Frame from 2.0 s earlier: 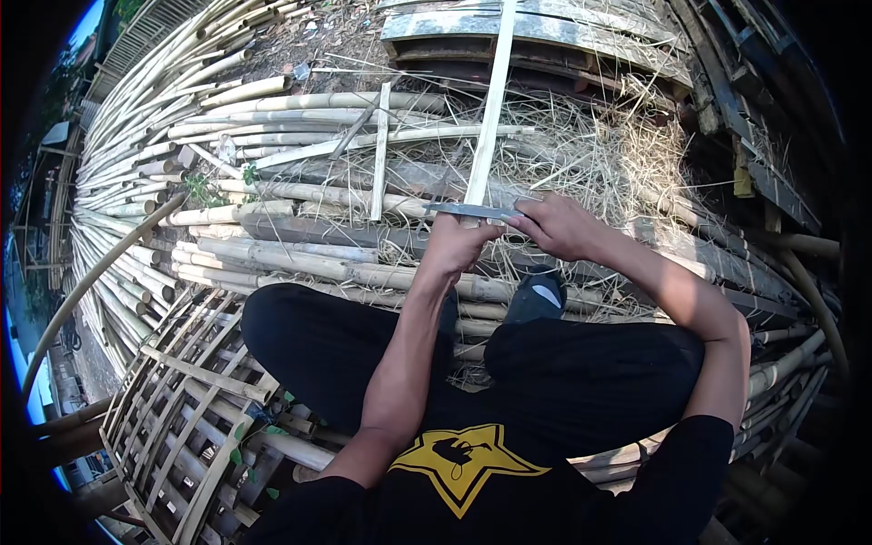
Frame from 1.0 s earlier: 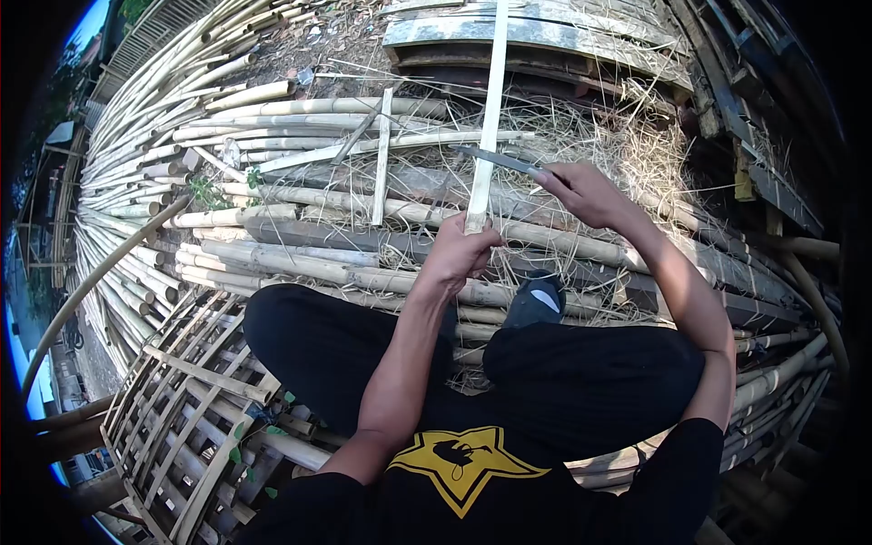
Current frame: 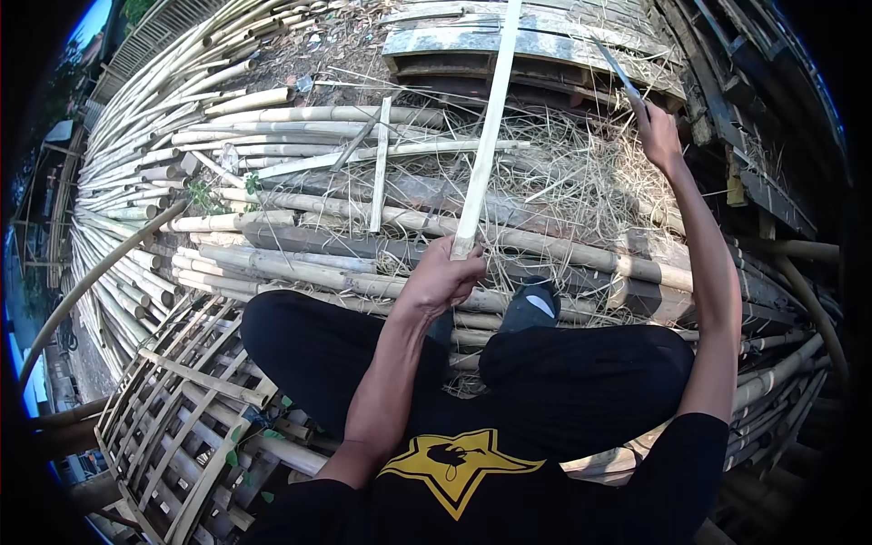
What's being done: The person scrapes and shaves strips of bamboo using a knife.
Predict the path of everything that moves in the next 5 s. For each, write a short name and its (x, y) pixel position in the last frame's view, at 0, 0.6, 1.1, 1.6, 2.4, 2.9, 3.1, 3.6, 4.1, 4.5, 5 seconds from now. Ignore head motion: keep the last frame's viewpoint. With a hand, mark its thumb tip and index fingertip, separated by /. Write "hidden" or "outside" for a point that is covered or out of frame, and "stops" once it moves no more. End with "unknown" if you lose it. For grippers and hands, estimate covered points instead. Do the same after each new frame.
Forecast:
long flat bamboo strip: (492, 123) (488, 120) (480, 120) (497, 121) (502, 128) (483, 124) (500, 126) (501, 127) (511, 127) (513, 128) (512, 139)
knife with black handle: (632, 93) (499, 209) (614, 92) (495, 215) (511, 192) (501, 188) (497, 213) (504, 209) (628, 94) (522, 170) (550, 141)
left hand: (486, 268)/(472, 259) (491, 251)/(480, 241) (492, 252)/(474, 241) (498, 237)/(491, 234) (495, 231)/(488, 231) (506, 228)/(491, 236) (509, 239)/(493, 243) (510, 237)/(497, 236) (515, 246)/(494, 255) (509, 239)/(494, 250) (503, 245)/(492, 252)
right hand: (629, 95)/(640, 119) (505, 217)/(528, 224) (616, 103)/(618, 133) (501, 222)/(531, 232) (516, 196)/(546, 206) (512, 194)/(540, 213) (503, 218)/(529, 234) (510, 214)/(539, 218) (619, 100)/(630, 133) (531, 179)/(545, 191) (557, 148)/(572, 165)

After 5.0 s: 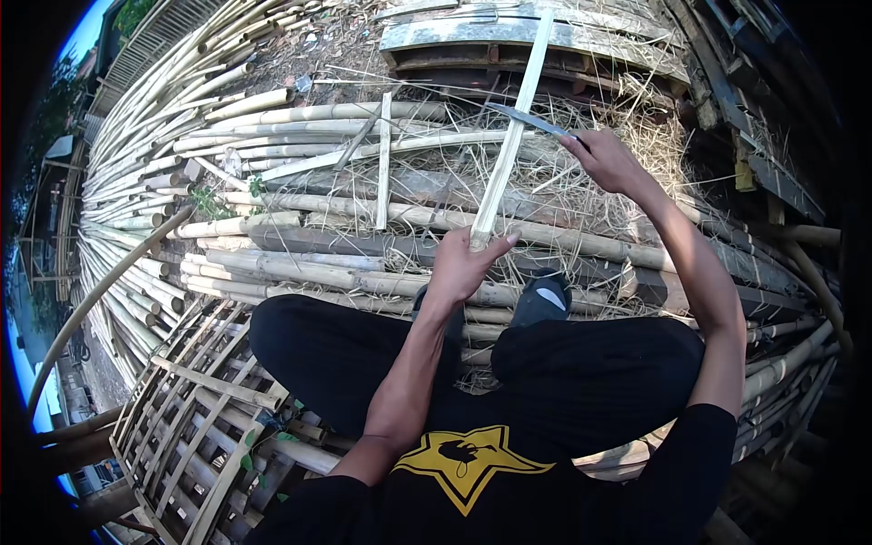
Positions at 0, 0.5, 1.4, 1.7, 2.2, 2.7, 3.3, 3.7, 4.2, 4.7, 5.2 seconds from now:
long flat bamboo strip: (515, 131) (514, 122) (516, 123) (512, 131) (516, 138) (529, 136) (521, 119) (514, 129) (513, 120) (538, 183) (551, 110)
knife with black handle: (555, 131) (528, 166) (553, 141) (541, 160) (555, 143) (548, 159) (530, 162) (547, 137) (612, 81) (550, 161) (576, 107)
left hand: (511, 240)/(500, 247) (509, 234)/(500, 240) (516, 237)/(507, 244) (506, 241)/(497, 245) (511, 245)/(501, 249) (517, 246)/(507, 252) (522, 239)/(505, 250) (512, 245)/(499, 253) (503, 236)/(493, 242) (468, 251)/(435, 248) (501, 207)/(462, 175)
right hand: (562, 138)/(578, 154) (535, 172)/(562, 185) (559, 148)/(584, 175) (546, 164)/(568, 180) (561, 153)/(593, 172) (552, 162)/(582, 176) (535, 172)/(559, 189) (554, 138)/(581, 158) (594, 107)/(616, 117) (565, 183)/(566, 167) (554, 129)/(551, 144)

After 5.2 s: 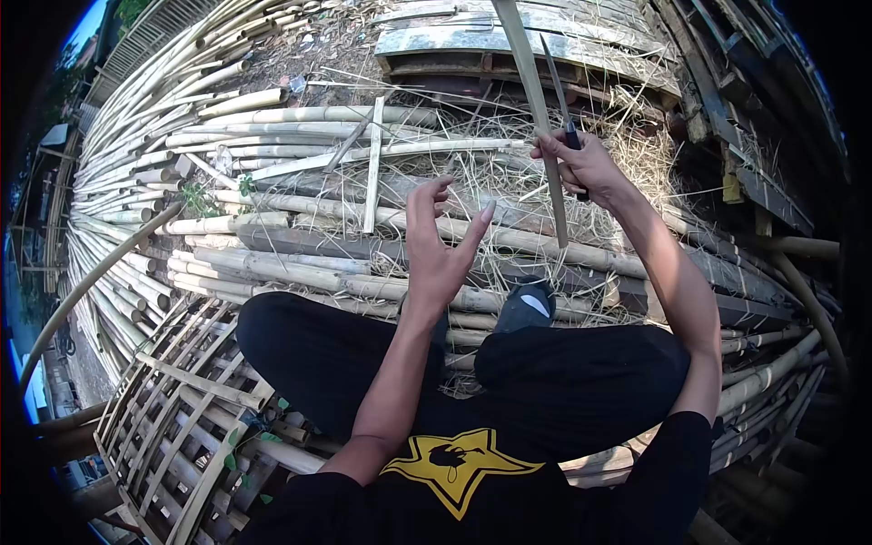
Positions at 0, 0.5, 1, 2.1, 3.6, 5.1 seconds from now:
long flat bamboo strip: (541, 120) (505, 182) (476, 182) (513, 215) (513, 212) (503, 201)
knife with black handle: (565, 117) (534, 152) (497, 199) (566, 152) (574, 134) (546, 158)
left hand: (487, 213)/(450, 181) (504, 232)/(515, 237) (474, 216)/(486, 230) (509, 240)/(512, 258) (499, 242)/(496, 271) (490, 236)/(484, 265)
right hand: (542, 139)/(539, 153) (508, 164)/(498, 178) (507, 209)/(521, 210) (572, 159)/(592, 164) (569, 162)/(587, 172) (544, 181)/(560, 186)

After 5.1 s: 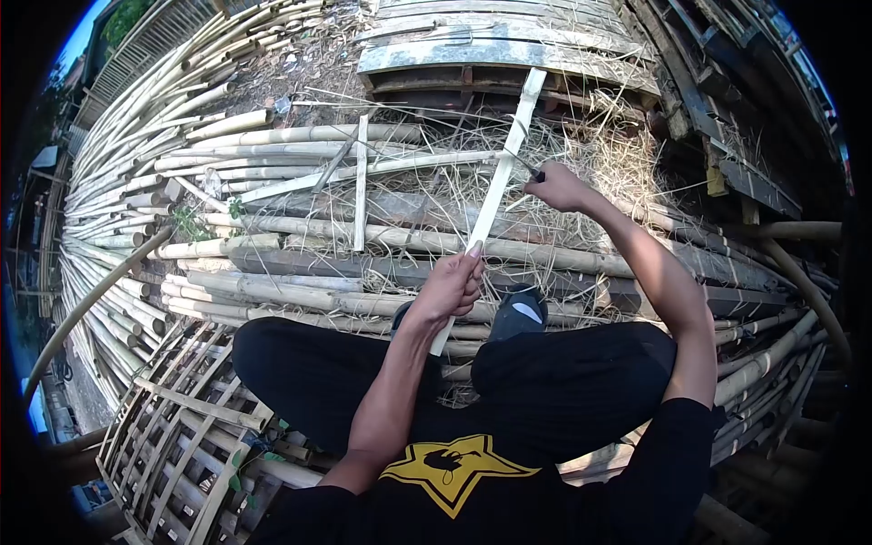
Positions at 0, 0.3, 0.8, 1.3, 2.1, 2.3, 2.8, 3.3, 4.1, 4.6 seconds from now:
long flat bamboo strip: (488, 213) (497, 225) (480, 212) (497, 212) (485, 201) (483, 203) (494, 215) (517, 222) (501, 206) (460, 199)
knife with black handle: (529, 168) (598, 102) (561, 136) (578, 106) (536, 166) (510, 198) (541, 145) (567, 115) (548, 141) (483, 220)
left hand: (477, 248)/(473, 276) (482, 261)/(477, 291) (470, 249)/(470, 278) (482, 249)/(478, 279) (473, 241)/(474, 270) (470, 241)/(474, 271) (476, 254)/(473, 283) (495, 268)/(488, 299) (485, 249)/(480, 280) (478, 238)/(481, 255)
right hand: (528, 190)/(544, 194) (618, 116)/(624, 119) (568, 153)/(580, 161) (585, 114)/(598, 122) (543, 177)/(554, 173) (521, 208)/(531, 198) (549, 157)/(555, 159) (574, 137)/(579, 145) (560, 152)/(574, 169) (500, 234)/(513, 228)

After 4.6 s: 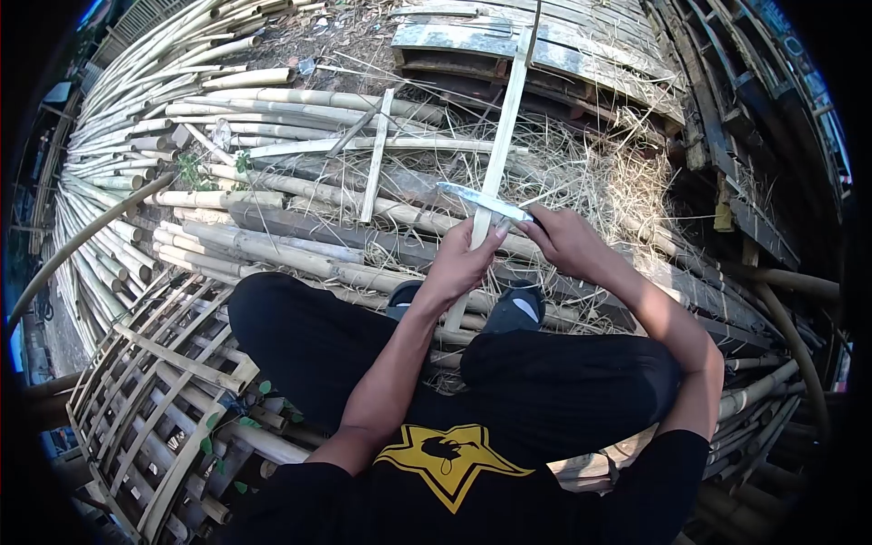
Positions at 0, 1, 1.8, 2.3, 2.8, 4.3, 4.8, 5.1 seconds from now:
long flat bamboo strip: (490, 185) (496, 208) (497, 238) (501, 237) (491, 234) (480, 242) (489, 252) (476, 216)
knife with black handle: (507, 210) (528, 177) (575, 163) (586, 162) (587, 189) (545, 159) (548, 164) (539, 136)
left hand: (502, 226)/(501, 244) (488, 229)/(484, 249) (489, 250)/(479, 263) (488, 255)/(478, 270) (480, 249)/(472, 260) (466, 277)/(457, 291) (480, 282)/(471, 293) (470, 262)/(460, 277)
right hand: (522, 227)/(534, 224) (536, 185)/(549, 192) (580, 168)/(595, 173) (589, 165)/(605, 168) (582, 173)/(601, 201) (561, 170)/(563, 167) (560, 157)/(562, 163) (559, 143)/(559, 142)

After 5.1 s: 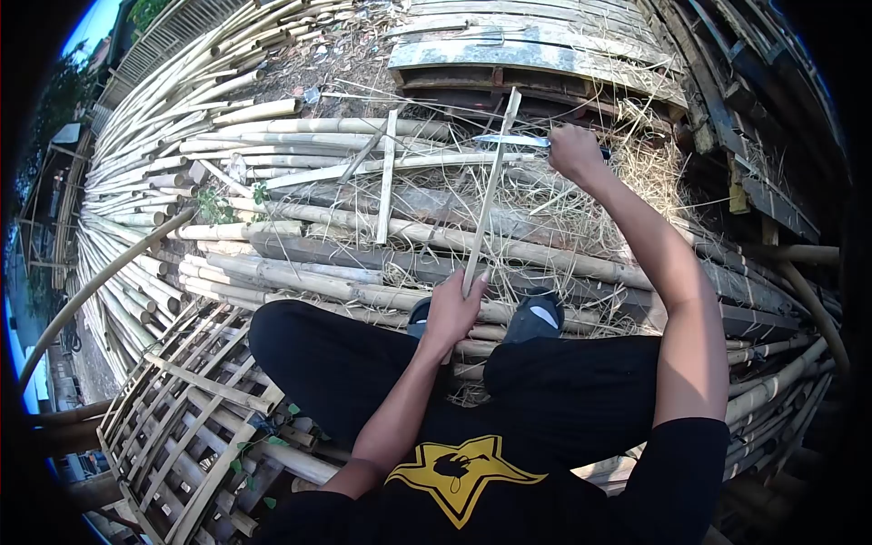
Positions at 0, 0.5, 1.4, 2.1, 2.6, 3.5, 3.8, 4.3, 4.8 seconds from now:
long flat bamboo strip: (481, 229) (494, 199) (496, 212) (499, 208) (492, 209) (494, 206) (493, 205) (479, 199) (384, 206)
knife with black handle: (537, 142) (547, 134) (538, 164) (537, 170) (530, 167) (526, 161) (536, 171) (543, 157) (527, 192)
left hand: (479, 275)/(471, 290) (516, 239)/(496, 218) (491, 217)/(488, 233) (506, 204)/(508, 222) (501, 204)/(500, 227) (502, 200)/(493, 223) (500, 200)/(495, 225) (505, 173)/(496, 189) (497, 200)/(472, 195)
right hand: (558, 146)/(558, 145) (570, 161)/(573, 165) (537, 171)/(543, 192) (535, 180)/(548, 204) (527, 174)/(530, 194) (529, 173)/(545, 187) (540, 164)/(555, 197) (544, 185)/(555, 177) (533, 209)/(538, 180)

